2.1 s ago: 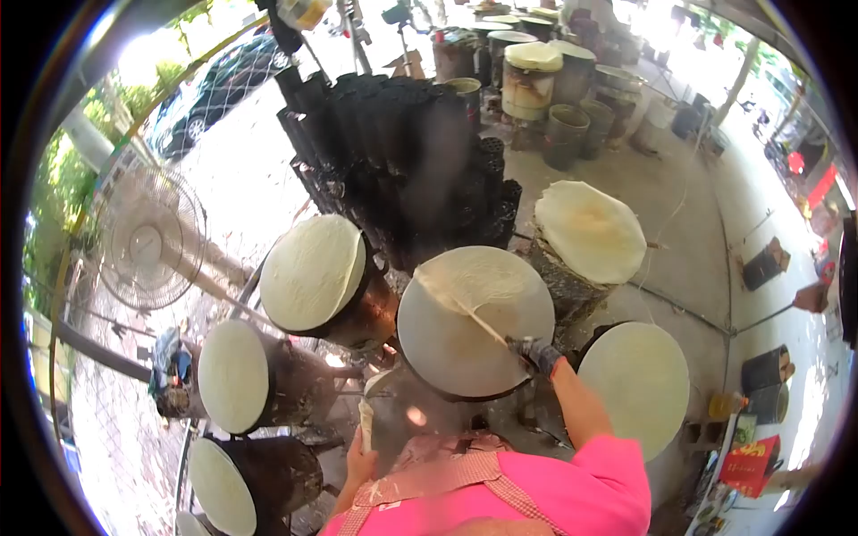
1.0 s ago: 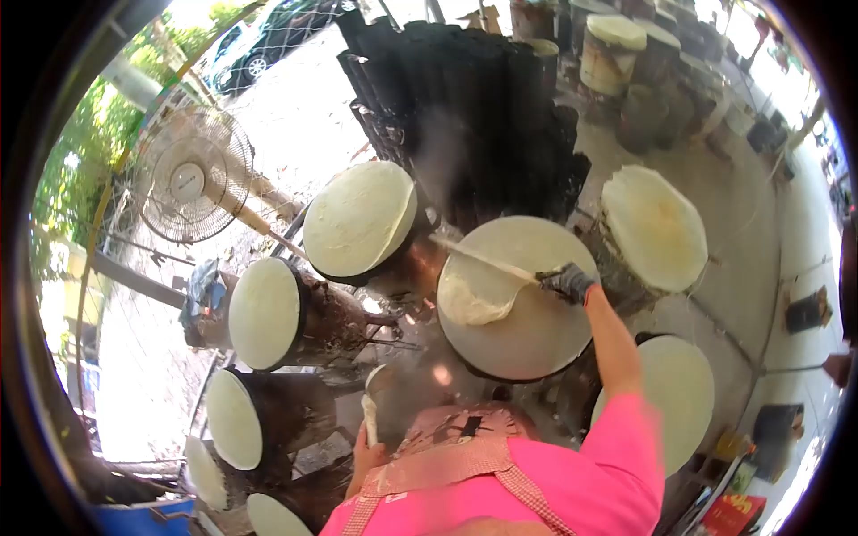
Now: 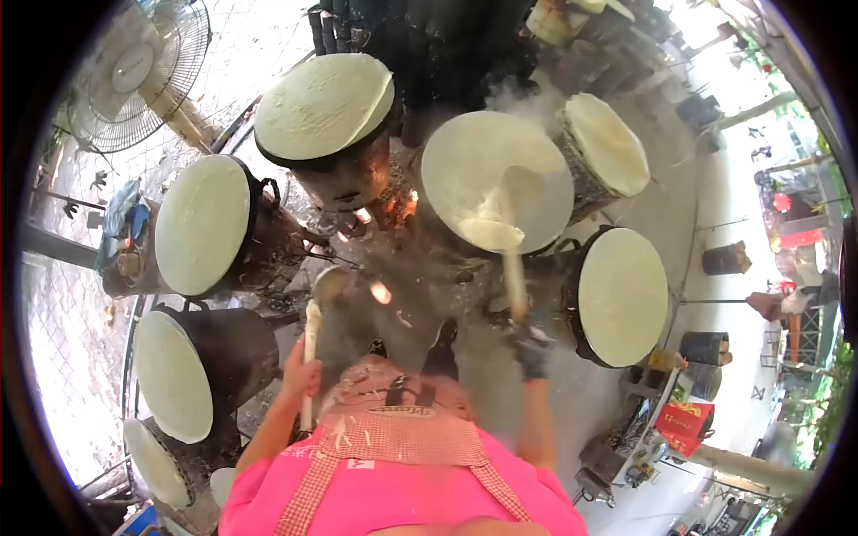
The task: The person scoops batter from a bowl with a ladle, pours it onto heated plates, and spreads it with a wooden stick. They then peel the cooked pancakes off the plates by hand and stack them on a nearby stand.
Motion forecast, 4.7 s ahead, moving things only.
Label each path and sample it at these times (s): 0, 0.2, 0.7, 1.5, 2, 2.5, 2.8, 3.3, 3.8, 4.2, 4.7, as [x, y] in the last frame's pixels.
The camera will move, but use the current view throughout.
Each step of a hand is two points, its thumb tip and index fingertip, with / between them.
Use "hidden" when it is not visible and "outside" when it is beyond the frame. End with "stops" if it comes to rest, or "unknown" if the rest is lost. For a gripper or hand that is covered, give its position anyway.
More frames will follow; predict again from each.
ladle with pale handle: [314, 326] [302, 333] [304, 354] [373, 321] [390, 318] [349, 314] [347, 300] [447, 192] [403, 238] [380, 242] [301, 297]
flat wooden spreading stick: [513, 268] [461, 248] [525, 260] [564, 226] [588, 165] [509, 227] [565, 208] [567, 234] [473, 230] [453, 208] [297, 163]
left hand: [318, 366]/[306, 334] [307, 380]/[297, 348] [299, 405]/[303, 385] [368, 368]/[370, 348] [388, 364]/[380, 374] [347, 346]/[339, 357] [337, 323]/[330, 341] [451, 214]/[441, 217] [404, 266]/[409, 261] [378, 265]/[384, 257] [309, 310]/[306, 320]
right hand: [535, 332]/[529, 329] [477, 312]/[474, 312] [521, 307]/[520, 311] [552, 275]/[549, 275] [587, 210]/[579, 212] [529, 277]/[527, 275] [570, 240]/[565, 244] [565, 279]/[568, 278] [506, 300]/[513, 294] [479, 278]/[491, 265] [365, 140]/[362, 127]

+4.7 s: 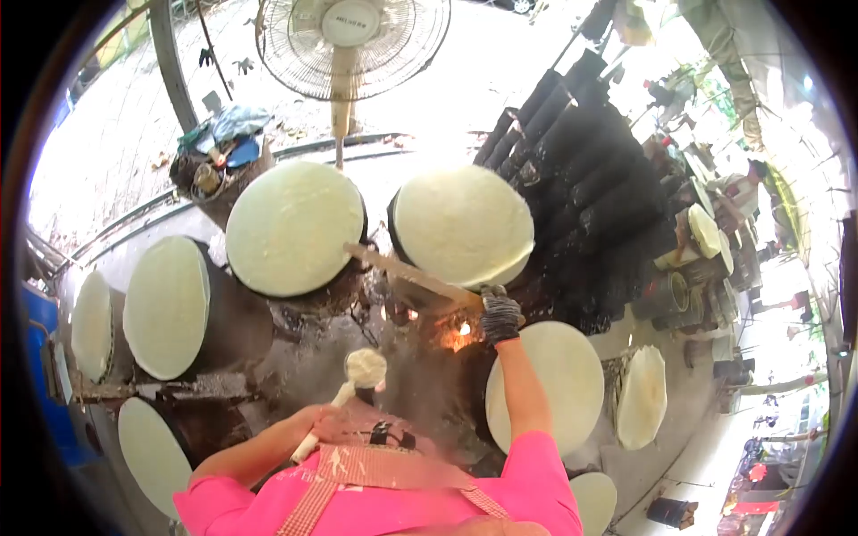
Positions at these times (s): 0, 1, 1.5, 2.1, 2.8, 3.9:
ladle with pale handle: [343, 394] [412, 390] [464, 425] outside outside hidden
flat wooden spreading stick: [416, 275] [735, 370] [665, 465] [432, 360] outside outside
thin round pancake: [463, 225] [685, 302] [638, 398] hidden hidden hidden
left hand: [342, 409]/[336, 414] [396, 403]/[389, 415] [444, 439]/[460, 443] outside outside unknown
right hand: [483, 307]/[488, 293] [700, 360]/[698, 361] [636, 443]/[634, 447] [471, 391]/[470, 391] outside outside

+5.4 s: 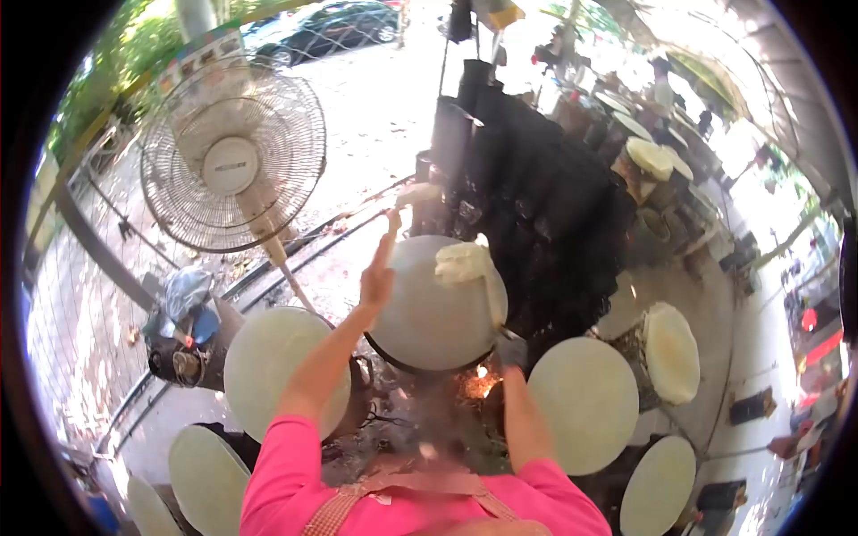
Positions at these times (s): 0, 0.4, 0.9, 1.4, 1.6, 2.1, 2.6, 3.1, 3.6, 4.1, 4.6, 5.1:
ladle with pale handle: [394, 225] [356, 330] [343, 330] [354, 392] [352, 404] [352, 421] [354, 428] [354, 445] [327, 475] [321, 501] [342, 488] [361, 462]
flat wooden spreading stick: [491, 284] [436, 287] [478, 290] [438, 294] [435, 298] [442, 269] [410, 278] [408, 314] [440, 371] [406, 373] [462, 372] [498, 298]
left hand: [385, 277]/[384, 244] [345, 365]/[345, 343] [343, 369]/[338, 343] [352, 426]/[351, 437] [357, 436]/[358, 440] [363, 454]/[357, 435] [366, 462]/[359, 441] [366, 481]/[358, 459] [328, 511]/[329, 487] [314, 534]/[325, 514] [337, 526]/[345, 502] [353, 499]/[364, 478]
right hand: [492, 332]/[489, 336] [459, 324]/[466, 315] [497, 320]/[491, 317] [477, 317]/[472, 317] [489, 315]/[480, 309] [478, 294]/[472, 290] [467, 290]/[463, 289] [483, 303]/[469, 297] [470, 430]/[469, 420] [430, 416]/[438, 413] [468, 404]/[474, 406] [500, 346]/[505, 347]

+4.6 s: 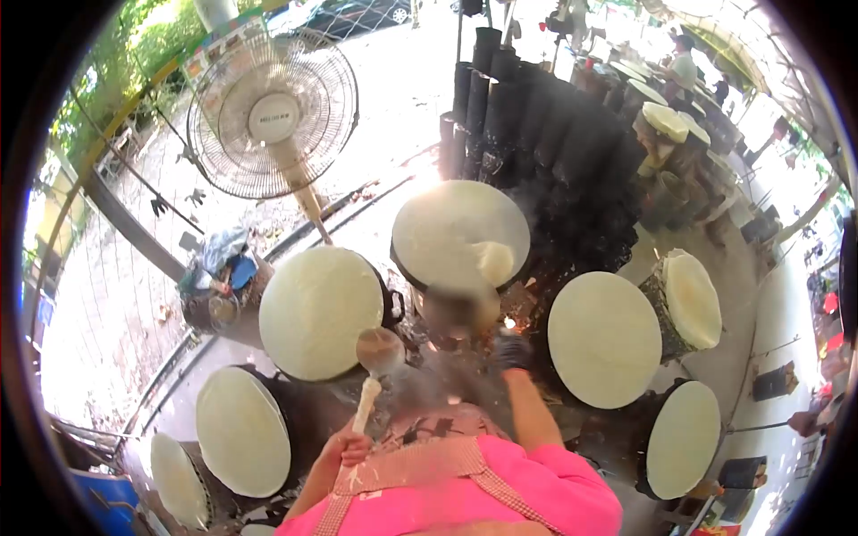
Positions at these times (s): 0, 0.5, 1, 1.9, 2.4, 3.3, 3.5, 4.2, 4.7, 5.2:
ladle with pale handle: [369, 394] [389, 368] [362, 373] [400, 263] [393, 282] [362, 518] outside outside outside outside
flat wooden spreading stick: [488, 295] [519, 225] [525, 242] [494, 260] [462, 267] [319, 411] [316, 416] outside [311, 467] [325, 458]
left hand: [360, 436]/[371, 412] [379, 405]/[391, 387] [358, 408]/[365, 388] [404, 277]/[396, 283] [404, 300]/[401, 304] [374, 518]/[379, 522] outside outside outside outside
right hand: [494, 326]/[500, 330] [522, 268]/[528, 272] [509, 294]/[509, 297] [525, 294]/[532, 299] [504, 331]/[512, 330] [392, 415]/[397, 414] [379, 427]/[387, 421] outside [366, 478]/[374, 468] [382, 443]/[384, 425]

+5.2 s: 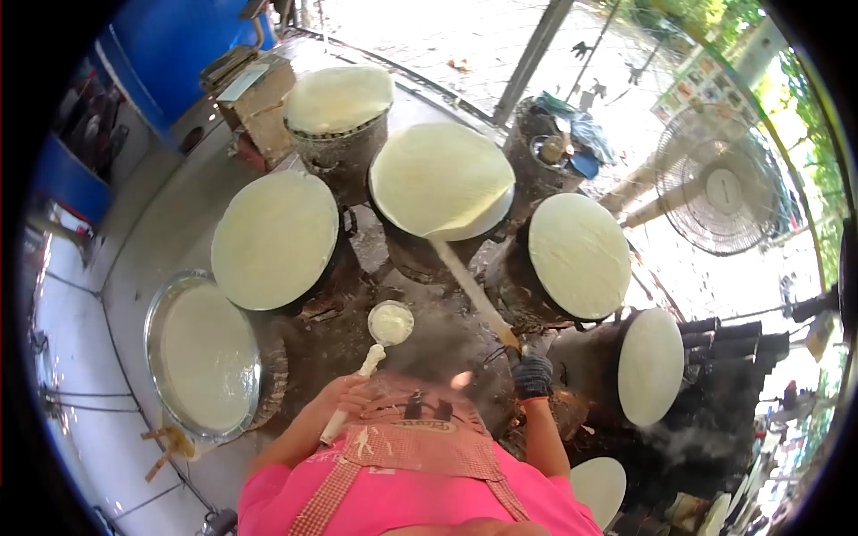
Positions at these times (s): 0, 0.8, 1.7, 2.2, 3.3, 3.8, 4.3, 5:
ladle with pale handle: [371, 360] [320, 353] [282, 309] [272, 304] [207, 417] hidden [121, 433] [425, 191]
flat wooden spreading stick: [472, 288] [389, 196] [399, 101] [405, 68] [241, 367] [62, 319] [194, 356] [541, 243]
thin round pancake: [441, 180] [439, 178] [367, 45] [340, 101] stops
left hand: [364, 377]/[369, 375] [314, 370]/[323, 365] [291, 335]/[292, 318] [281, 327]/[283, 313] [208, 413]/[209, 417] unknown
right hand: [512, 350]/[526, 348] [464, 199]/[464, 197] outside [387, 103]/[386, 108] [258, 346]/[264, 335] [111, 314]/[113, 302] [237, 364]/[244, 359] [561, 314]/[564, 312]

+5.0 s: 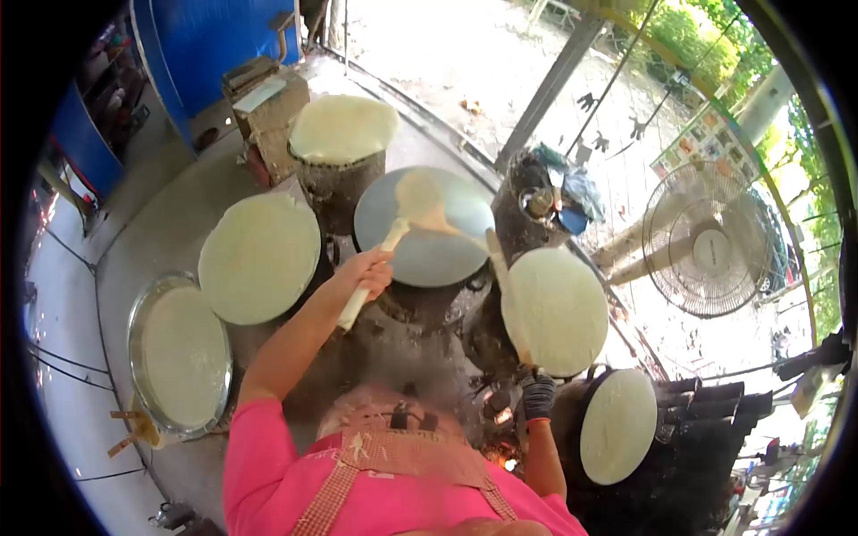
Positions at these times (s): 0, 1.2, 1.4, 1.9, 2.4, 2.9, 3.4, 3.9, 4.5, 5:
ladle with pale handle: [393, 239] [330, 256] [329, 255] [335, 256] [335, 260] [327, 282] [312, 313] [300, 335] [261, 354] [252, 360]
flat wooden spreading stick: [508, 297] [433, 224] [479, 225] [425, 208] [455, 203] [427, 186] [404, 206] [407, 245] [385, 288] [439, 280]
left hand: [385, 256]/[395, 252] [314, 288]/[319, 263] [312, 288]/[318, 258] [327, 292]/[324, 269] [331, 293]/[325, 270] [332, 323]/[319, 296] [323, 352]/[308, 330] [309, 376]/[294, 351] [259, 401]/[255, 367] [254, 407]/[249, 375]
right hand: [520, 369]/[525, 367] [439, 258]/[446, 263] [462, 258]/[462, 256] [460, 252]/[458, 252] [482, 227]/[479, 227] [471, 217]/[467, 215] [460, 218]/[458, 222] [481, 244]/[478, 247] [400, 336]/[403, 331] [432, 326]/[432, 329]

